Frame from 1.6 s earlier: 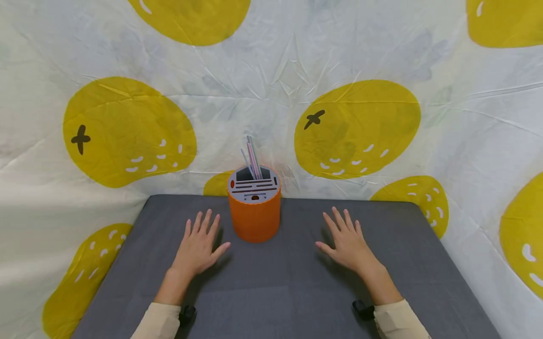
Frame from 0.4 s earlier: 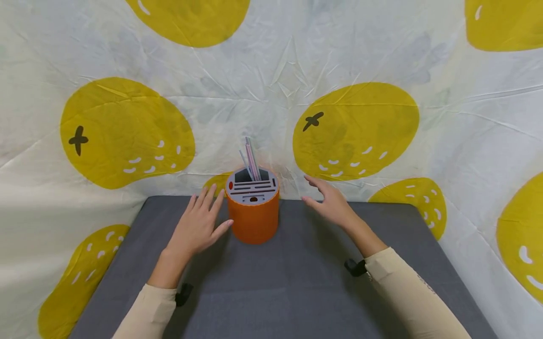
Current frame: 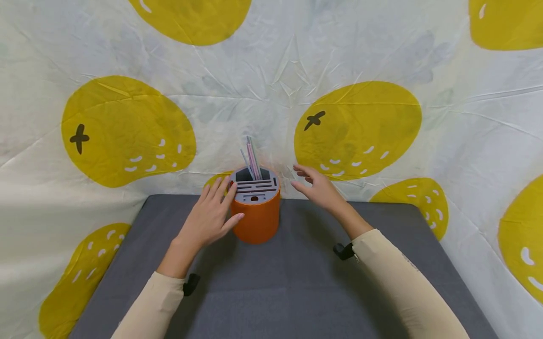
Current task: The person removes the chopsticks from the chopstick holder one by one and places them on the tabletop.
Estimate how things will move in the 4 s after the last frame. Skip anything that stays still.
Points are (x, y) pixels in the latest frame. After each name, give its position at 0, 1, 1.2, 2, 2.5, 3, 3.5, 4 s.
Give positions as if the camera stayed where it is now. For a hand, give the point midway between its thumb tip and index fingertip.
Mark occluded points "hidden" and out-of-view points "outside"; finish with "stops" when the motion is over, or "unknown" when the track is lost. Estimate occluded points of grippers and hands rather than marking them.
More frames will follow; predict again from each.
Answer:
pale green chopstick: hidden hidden hidden (258, 163) (263, 151) (281, 124) (307, 129) (316, 167)
right hand: (298, 174) (265, 158) (262, 158) (261, 156) (267, 139) (288, 112) (314, 117) (322, 155)

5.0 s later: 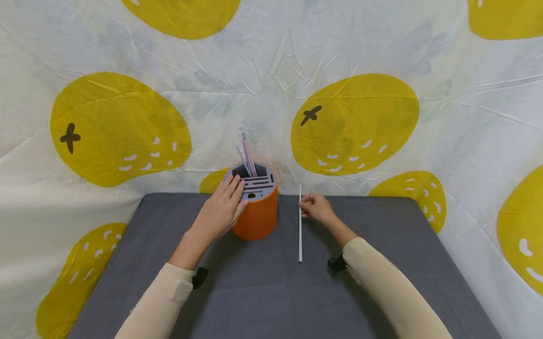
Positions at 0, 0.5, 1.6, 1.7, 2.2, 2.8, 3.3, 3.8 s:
pale green chopstick: (300, 223) (298, 233) (298, 237) stops
right hand: (305, 205) (302, 216) (302, 213) (301, 208) (291, 178) (266, 153) (255, 151) (255, 153)

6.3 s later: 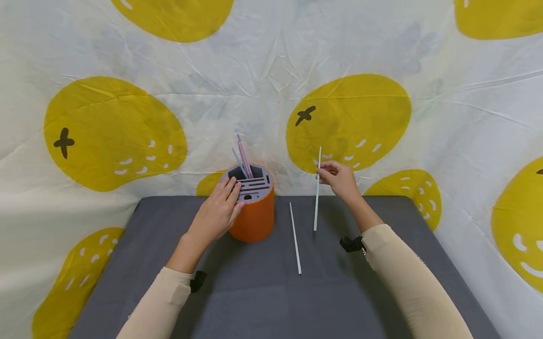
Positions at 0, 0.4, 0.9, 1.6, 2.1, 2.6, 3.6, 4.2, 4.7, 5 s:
pale green chopstick: (317, 188) (312, 214) (308, 230) (306, 235) stops
right hand: (324, 168) (317, 193) (310, 208) (309, 216) (308, 218) (307, 209) (282, 167) (255, 160) (250, 161) (251, 161)

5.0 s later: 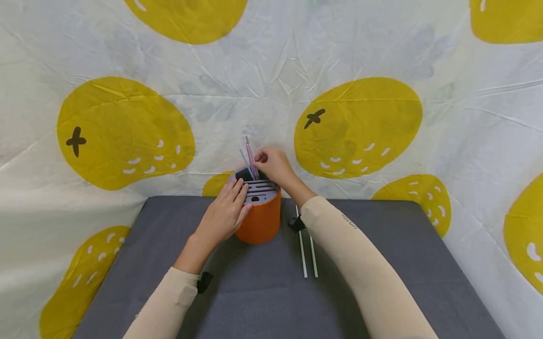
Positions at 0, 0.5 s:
right hand: (259, 162) (265, 150)

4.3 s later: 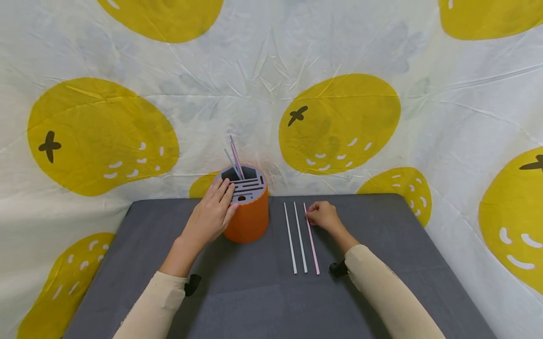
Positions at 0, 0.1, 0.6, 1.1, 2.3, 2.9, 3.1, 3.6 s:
pink chopstick: hidden hidden hidden hidden (238, 162) (243, 162) (250, 156) (274, 137)
right hand: (313, 215) (312, 211) (297, 185) (270, 166) (242, 162) (247, 154) (255, 146) (289, 119)

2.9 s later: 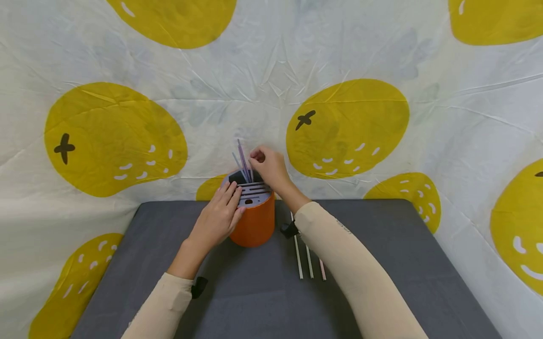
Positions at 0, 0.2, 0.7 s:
pink chopstick: (250, 165) (257, 160) (281, 140)
right hand: (255, 158) (262, 149) (297, 123)

